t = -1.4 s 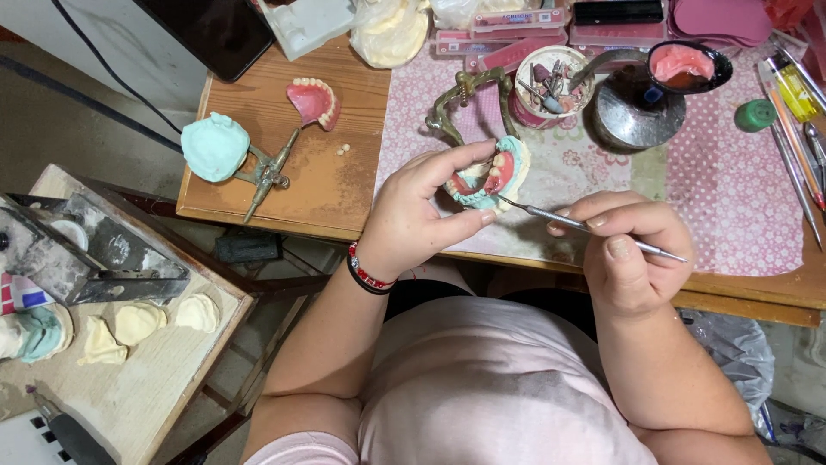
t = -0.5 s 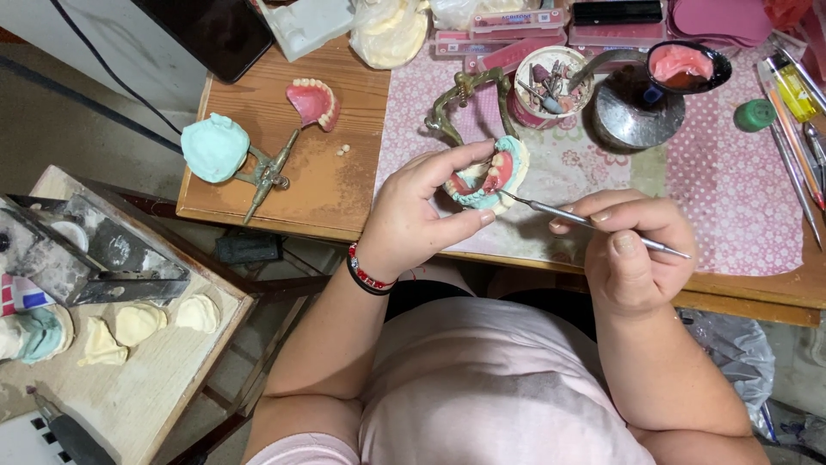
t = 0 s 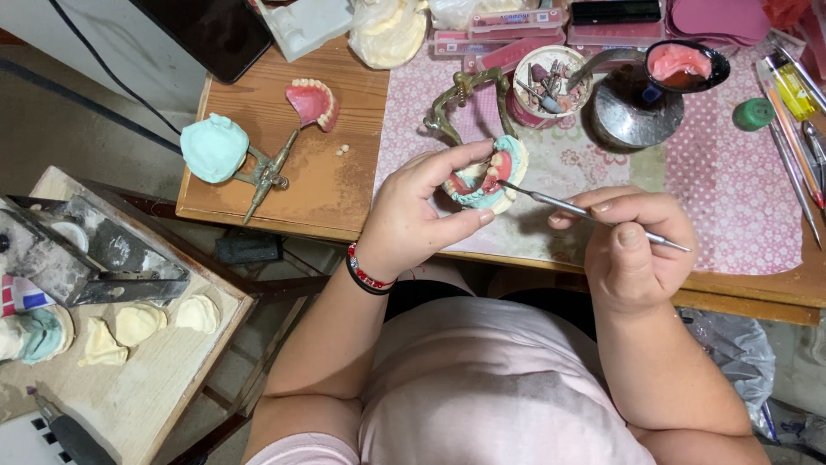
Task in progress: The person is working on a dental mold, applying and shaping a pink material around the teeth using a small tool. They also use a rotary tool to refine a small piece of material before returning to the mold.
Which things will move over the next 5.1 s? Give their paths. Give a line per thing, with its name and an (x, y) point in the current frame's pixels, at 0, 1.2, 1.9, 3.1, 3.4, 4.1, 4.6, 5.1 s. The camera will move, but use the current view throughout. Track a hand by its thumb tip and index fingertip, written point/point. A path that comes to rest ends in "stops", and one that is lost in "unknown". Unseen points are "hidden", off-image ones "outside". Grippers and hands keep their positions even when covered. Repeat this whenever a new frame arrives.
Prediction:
metal wax carving tool: (594, 217) (597, 223) (594, 222) (808, 132) (814, 144) (744, 132) (776, 223) (745, 159)
round metal alcohol burner: (636, 111) (636, 111) (636, 111) (636, 111) (636, 111) (636, 111) (647, 135) (636, 138)
right hand: (622, 227)/(603, 216) (624, 229)/(609, 220) (618, 232)/(605, 220) outside/(825, 125) outside/(824, 136) (791, 89)/(762, 109) (813, 190)/(778, 220) (793, 108)/(762, 139)

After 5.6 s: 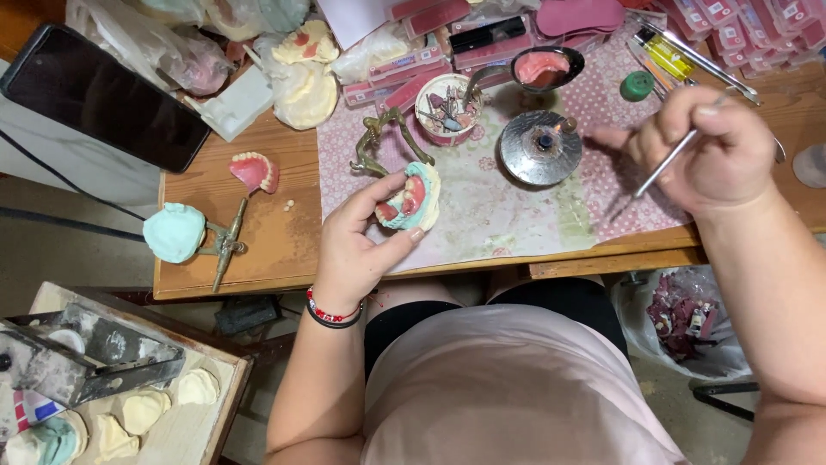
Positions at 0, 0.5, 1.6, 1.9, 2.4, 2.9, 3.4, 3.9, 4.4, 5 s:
lower denture mold on brass articulator: (408, 194) (405, 197) (400, 204) (396, 213) (391, 215) (390, 211) (384, 210) (371, 205) stops
metal wax carving tool: (665, 164) (639, 150) (625, 167) stops
small artificial tooth: (287, 208) (287, 208) (287, 208) (287, 208) (287, 208) (287, 208) (287, 208) (287, 208) (331, 221) (401, 242)
left hand: (420, 230)/(401, 179) (417, 233)/(399, 181) (414, 242)/(397, 185) (404, 248)/(392, 195) (394, 248)/(390, 199) (390, 239)/(389, 193) (387, 238)/(377, 198) (247, 225)/(248, 217) (255, 224)/(266, 233) (370, 243)/(384, 236)
right hand: (700, 114)/(682, 146) (655, 167)/(657, 162) (430, 234)/(434, 171) (424, 240)/(430, 177) (418, 238)/(416, 181) (421, 233)/(409, 179) (431, 223)/(417, 175) (448, 203)/(452, 190) (448, 205)/(449, 193) (398, 248)/(389, 238)

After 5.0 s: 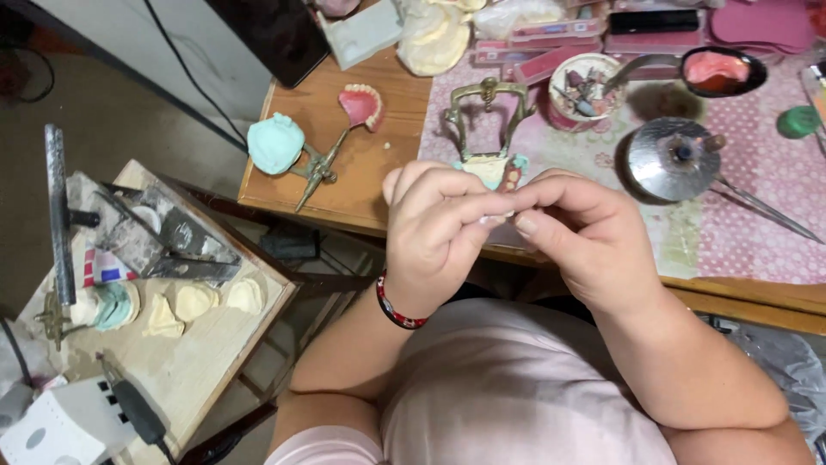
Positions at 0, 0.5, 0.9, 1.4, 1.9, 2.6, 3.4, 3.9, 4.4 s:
small artificial tooth: (508, 214) (533, 216) (535, 223) (538, 229) (537, 239) (542, 254) (549, 259) (527, 280) (468, 282)
left hand: (496, 205)/(517, 202) (525, 208)/(544, 199) (537, 215)/(541, 216) (528, 212)/(548, 215) (540, 238)/(542, 232) (534, 247)/(542, 248) (546, 255)/(553, 257) (535, 279)/(533, 276) (470, 288)/(470, 285)
right hand: (518, 218)/(508, 206) (545, 214)/(534, 224) (545, 226)/(523, 221) (544, 224)/(531, 227) (550, 239)/(536, 239) (547, 247)/(542, 256) (554, 258)/(549, 263) (719, 249)/(715, 255) (774, 47)/(768, 23)

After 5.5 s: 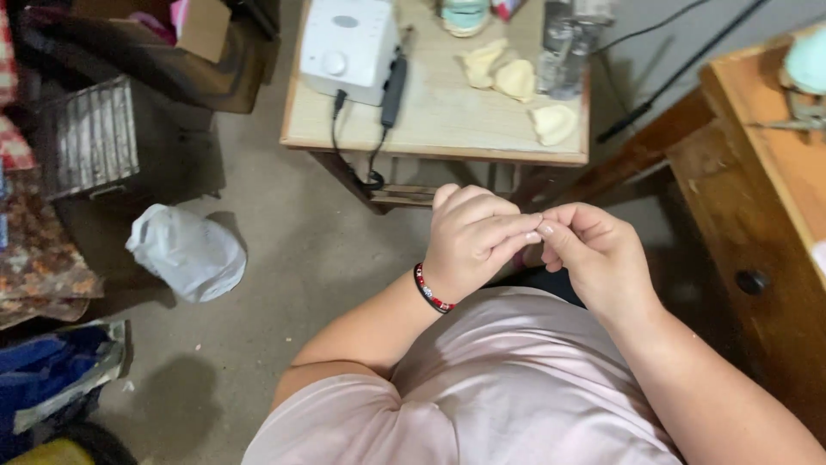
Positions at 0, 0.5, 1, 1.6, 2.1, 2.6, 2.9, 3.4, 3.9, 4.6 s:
small artificial tooth: (539, 225) hidden hidden hidden hidden (468, 175) (482, 190) (501, 197) (508, 193) (510, 192)
rotary handpiece with purple bur: (395, 85) (334, 111) (310, 144) (543, 132) (555, 160) (524, 172) (522, 189) (526, 197) (532, 194) (537, 194)
left hand: (532, 228)/(541, 222) (372, 158)/(372, 155) (323, 181)/(325, 176) (313, 163)/(321, 162) (300, 170)/(323, 154) (467, 172)/(461, 174) (484, 189)/(481, 187) (500, 198)/(502, 197) (506, 193)/(507, 193) (510, 190)/(510, 187)
right hand: (545, 223)/(536, 234) (446, 215)/(443, 169) (412, 211)/(399, 210) (523, 129)/(532, 139) (544, 150)/(548, 136) (509, 189)/(510, 141) (509, 198)/(506, 198) (490, 206)/(519, 224) (496, 203)/(517, 221) (503, 198)/(531, 217)

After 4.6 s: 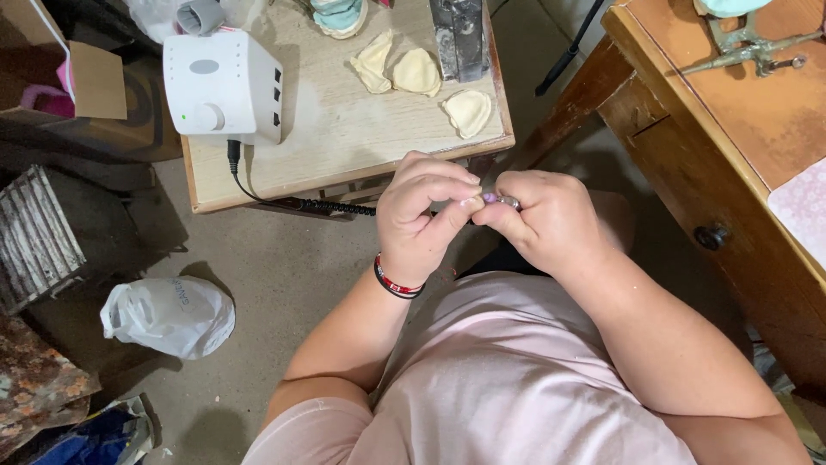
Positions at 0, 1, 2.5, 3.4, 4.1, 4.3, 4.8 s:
right hand: (475, 199)/(510, 216) (480, 202)/(513, 217) (478, 212)/(512, 208) (477, 213)/(511, 220) (475, 216)/(507, 228) (478, 210)/(507, 226) (482, 209)/(509, 223)

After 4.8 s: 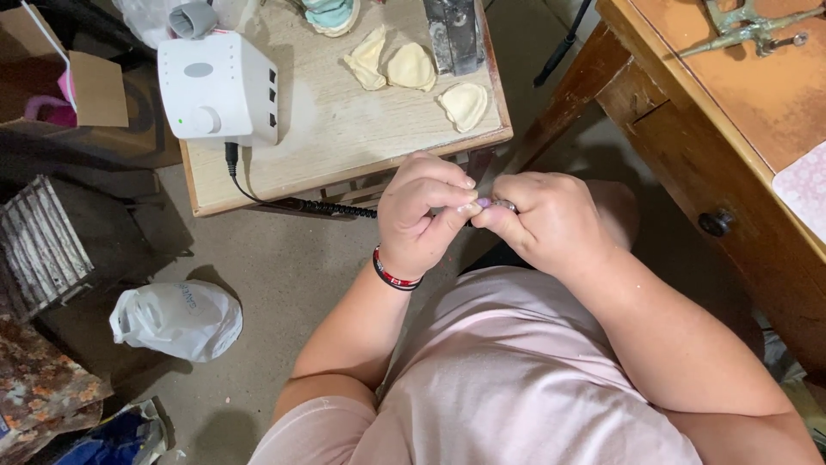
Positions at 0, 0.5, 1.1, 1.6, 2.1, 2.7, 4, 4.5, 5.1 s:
small artificial tooth: (476, 203) (475, 204) (475, 210) (478, 211) (478, 214) (476, 213) (489, 201) (493, 194) hidden
rotary handpiece with purple bur: (505, 205) (504, 205) (505, 207) (507, 207) (507, 210) (504, 211) (529, 189) (533, 187) (536, 163)
left hand: (476, 199)/(476, 203) (475, 202)/(477, 201) (478, 210)/(476, 212) (479, 209)/(476, 212) (479, 215)/(479, 212) (476, 213)/(478, 212) (476, 201)/(491, 193) (479, 191)/(493, 184) (442, 216)/(438, 204)
right hand: (479, 204)/(507, 217) (473, 206)/(508, 217) (473, 214)/(508, 215) (477, 218)/(511, 213) (477, 225)/(507, 218) (474, 216)/(504, 220) (495, 200)/(492, 206) (503, 196)/(496, 204) (517, 160)/(525, 169)

